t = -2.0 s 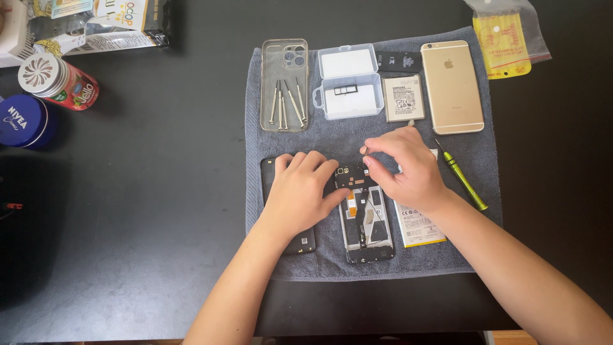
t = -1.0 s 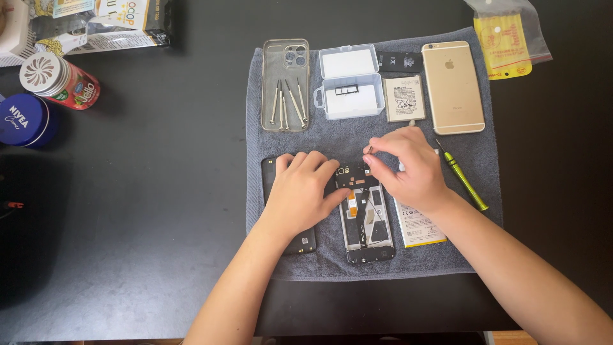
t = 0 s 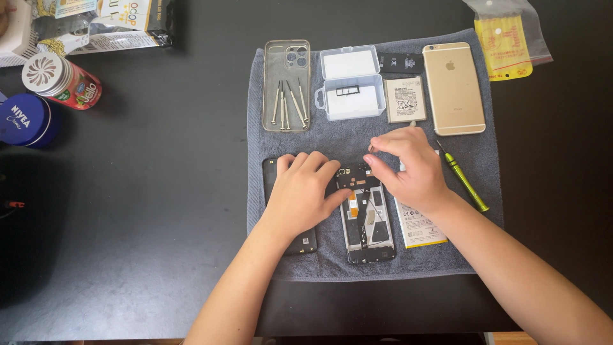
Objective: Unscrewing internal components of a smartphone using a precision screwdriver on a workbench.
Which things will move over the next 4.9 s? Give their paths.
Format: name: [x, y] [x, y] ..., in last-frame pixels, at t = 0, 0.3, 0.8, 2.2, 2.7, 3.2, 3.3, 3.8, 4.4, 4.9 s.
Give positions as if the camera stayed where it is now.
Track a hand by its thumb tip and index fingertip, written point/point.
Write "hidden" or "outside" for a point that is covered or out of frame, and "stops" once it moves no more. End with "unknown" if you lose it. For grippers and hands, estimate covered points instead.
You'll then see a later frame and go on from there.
small silver precision screwdriver: [371, 151] [371, 153] [372, 153] [370, 150] [371, 151] [373, 153] [377, 150] [381, 150] [369, 155] [355, 148]
left hand: [346, 192]/[337, 168] [345, 193]/[337, 168] [346, 192]/[337, 168] [346, 197]/[336, 165] [346, 208]/[336, 168] [344, 197]/[336, 168] stops
right hand: [369, 153]/[371, 141] [370, 155]/[368, 145] [370, 155]/[370, 145] [370, 153]/[369, 138] [369, 154]/[369, 140] [373, 155]/[370, 140] [377, 152]/[376, 136] [377, 152]/[386, 137] [366, 157]/[371, 145] [356, 148]/[357, 139]

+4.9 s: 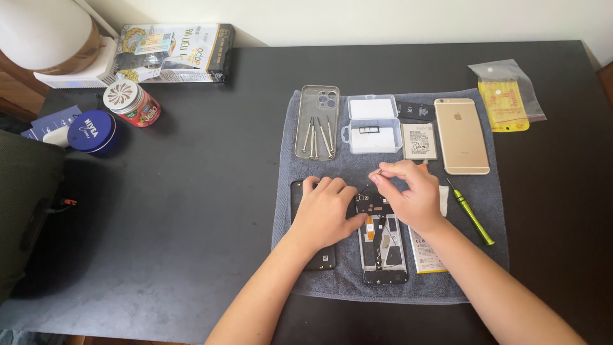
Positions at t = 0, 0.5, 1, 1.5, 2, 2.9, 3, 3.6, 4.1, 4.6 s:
right hand: [376, 176]/[378, 168] [369, 176]/[373, 169] [363, 180]/[361, 174] [367, 180]/[364, 177] [364, 181]/[361, 174] [367, 178]/[365, 172] [367, 178]/[365, 172] [366, 180]/[367, 172] [370, 180]/[363, 178] [356, 174]/[373, 182]

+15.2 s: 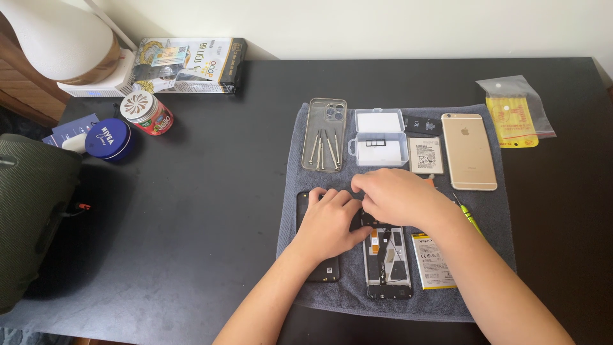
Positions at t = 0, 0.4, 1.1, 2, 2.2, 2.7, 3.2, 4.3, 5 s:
right hand: [370, 195]/[361, 195] [367, 192]/[358, 191] [367, 192]/[359, 188] [368, 191]/[355, 185] [368, 193]/[352, 184] [366, 194]/[349, 185] [369, 194]/[363, 195] [368, 193]/[351, 187] [370, 192]/[353, 187]

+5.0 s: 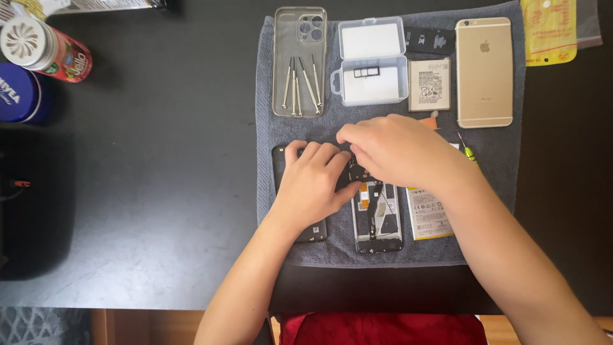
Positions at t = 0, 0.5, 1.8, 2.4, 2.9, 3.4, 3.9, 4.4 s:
left hand: [355, 184]/[346, 159] [356, 185]/[348, 155] [359, 189]/[353, 155] [356, 194]/[350, 164] stops
right hand: [358, 146]/[338, 140] [362, 146]/[348, 146] [387, 131]/[391, 142] [364, 156]/[356, 166] [363, 167]/[357, 175] [361, 172]/[360, 180] [362, 174]/[354, 179] [361, 176]/[358, 183]

